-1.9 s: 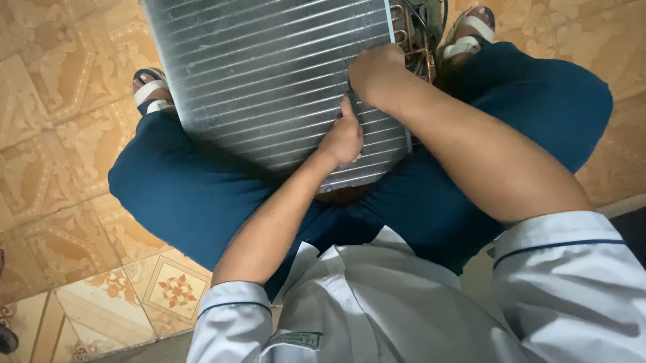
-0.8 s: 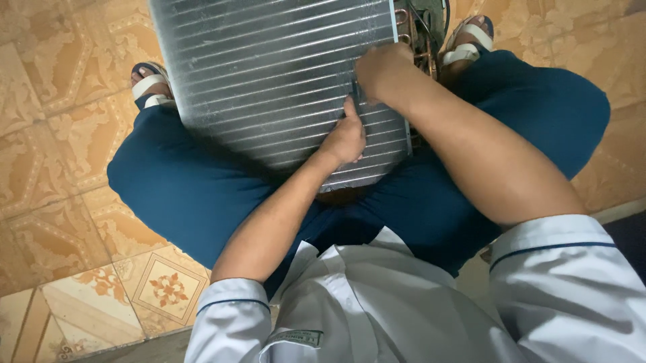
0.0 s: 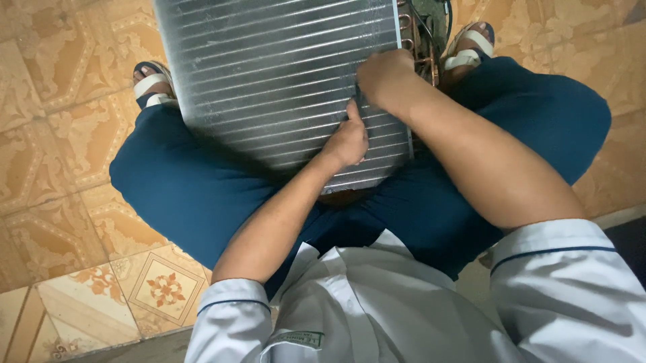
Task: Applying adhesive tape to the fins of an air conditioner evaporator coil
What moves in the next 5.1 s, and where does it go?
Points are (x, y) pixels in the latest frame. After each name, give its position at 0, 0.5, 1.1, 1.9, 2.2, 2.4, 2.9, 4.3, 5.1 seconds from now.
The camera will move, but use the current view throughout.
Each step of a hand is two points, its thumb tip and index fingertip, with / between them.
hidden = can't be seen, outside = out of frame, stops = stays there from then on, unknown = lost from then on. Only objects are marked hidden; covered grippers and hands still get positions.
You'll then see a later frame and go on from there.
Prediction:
thin dark knife: (358, 103) (358, 102) (357, 100) (356, 99) (356, 99) (356, 99) (352, 99) (355, 100) (347, 95)
left hand: (358, 134)/(351, 105) (360, 134)/(348, 103) (358, 131)/(348, 103) (359, 130)/(348, 101) (360, 129)/(348, 99) (360, 132)/(348, 100) (358, 128)/(343, 101) (357, 127)/(347, 99) (351, 121)/(339, 94)
right hand: (377, 87)/(380, 84) (382, 103)/(385, 80) (382, 101)/(383, 80) (381, 95)/(382, 78) (378, 101)/(384, 82) (377, 92)/(381, 80) (375, 104)/(384, 96) (381, 86)/(385, 75) (382, 72)/(383, 62)

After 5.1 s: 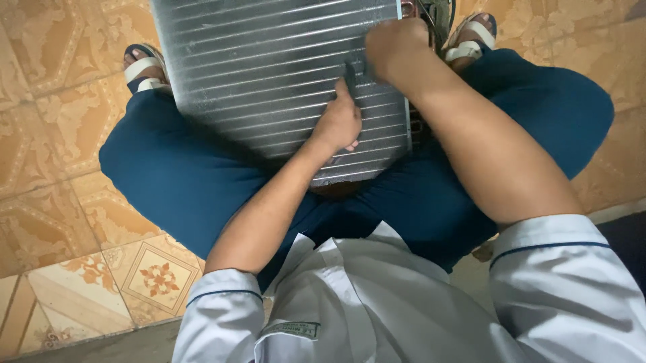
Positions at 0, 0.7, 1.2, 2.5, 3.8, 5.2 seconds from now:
thin dark knife: (350, 84) (352, 79) (354, 82) (356, 111) (337, 84) (348, 76)
flat metal scraper: (368, 63) (363, 65) (363, 68) (398, 86) (406, 72) (386, 67)
left hand: (354, 111)/(341, 82) (354, 107)/(343, 77) (355, 112)/(344, 83) (329, 137)/(355, 104) (317, 108)/(325, 89) (329, 104)/(341, 82)
right hand: (386, 61)/(387, 51) (382, 74)/(389, 61) (384, 75)/(389, 65) (422, 81)/(427, 84) (417, 86)/(426, 59) (417, 66)/(422, 67)

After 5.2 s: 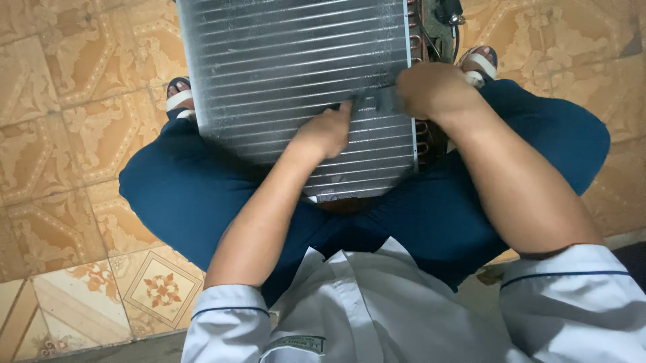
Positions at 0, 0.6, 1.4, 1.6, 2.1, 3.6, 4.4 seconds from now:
thin dark knife: (353, 106) (363, 103) (363, 106) stops
flat metal scraper: (390, 100) (391, 95) (382, 92) (383, 94) (381, 93) (378, 94) (384, 87)
left hand: (335, 132)/(346, 110) (351, 129)/(355, 101) (356, 138)/(353, 104) (361, 141)/(357, 107) (364, 141)/(357, 108) (366, 139)/(360, 110) (368, 136)/(358, 108)
right hand: (419, 100)/(423, 101) (415, 93)/(421, 94) (408, 88)/(413, 95) (400, 90)/(409, 93) (403, 88)/(410, 91) (400, 94)/(401, 93) (406, 82)/(410, 78)

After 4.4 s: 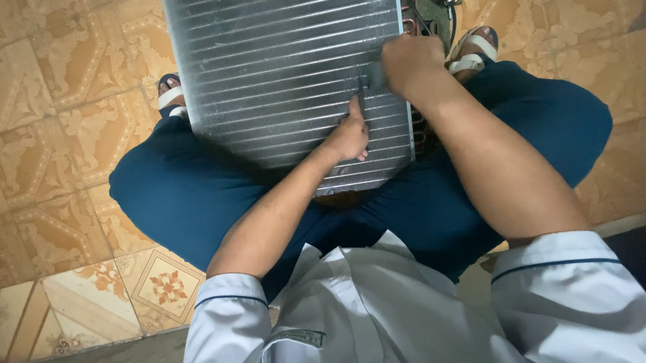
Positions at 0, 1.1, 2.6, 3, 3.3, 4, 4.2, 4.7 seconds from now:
right hand: (400, 68)/(404, 65) (396, 72)/(396, 66) (396, 73)/(401, 72) (394, 76)/(397, 76) (389, 77)/(395, 77) (398, 78)/(396, 69) (400, 74)/(402, 70) (393, 75)/(393, 72)

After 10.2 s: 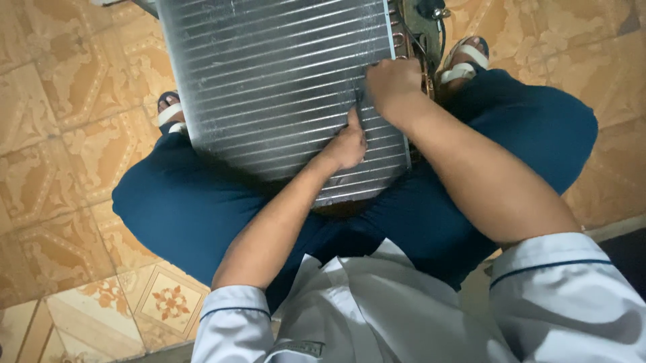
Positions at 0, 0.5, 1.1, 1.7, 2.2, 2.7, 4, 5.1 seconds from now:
left hand: (361, 139)/(350, 107) (361, 142)/(352, 107) (360, 142)/(349, 109) (357, 135)/(349, 106) (358, 137)/(351, 103) (358, 138)/(347, 107) (361, 130)/(350, 100) (366, 127)/(359, 100)
right hand: (386, 91)/(386, 85) (384, 83)/(381, 80) (384, 86)/(383, 85) (388, 85)/(389, 83) (382, 80)/(384, 83) (385, 72)/(386, 72) (386, 88)/(390, 83) (382, 84)/(388, 86)

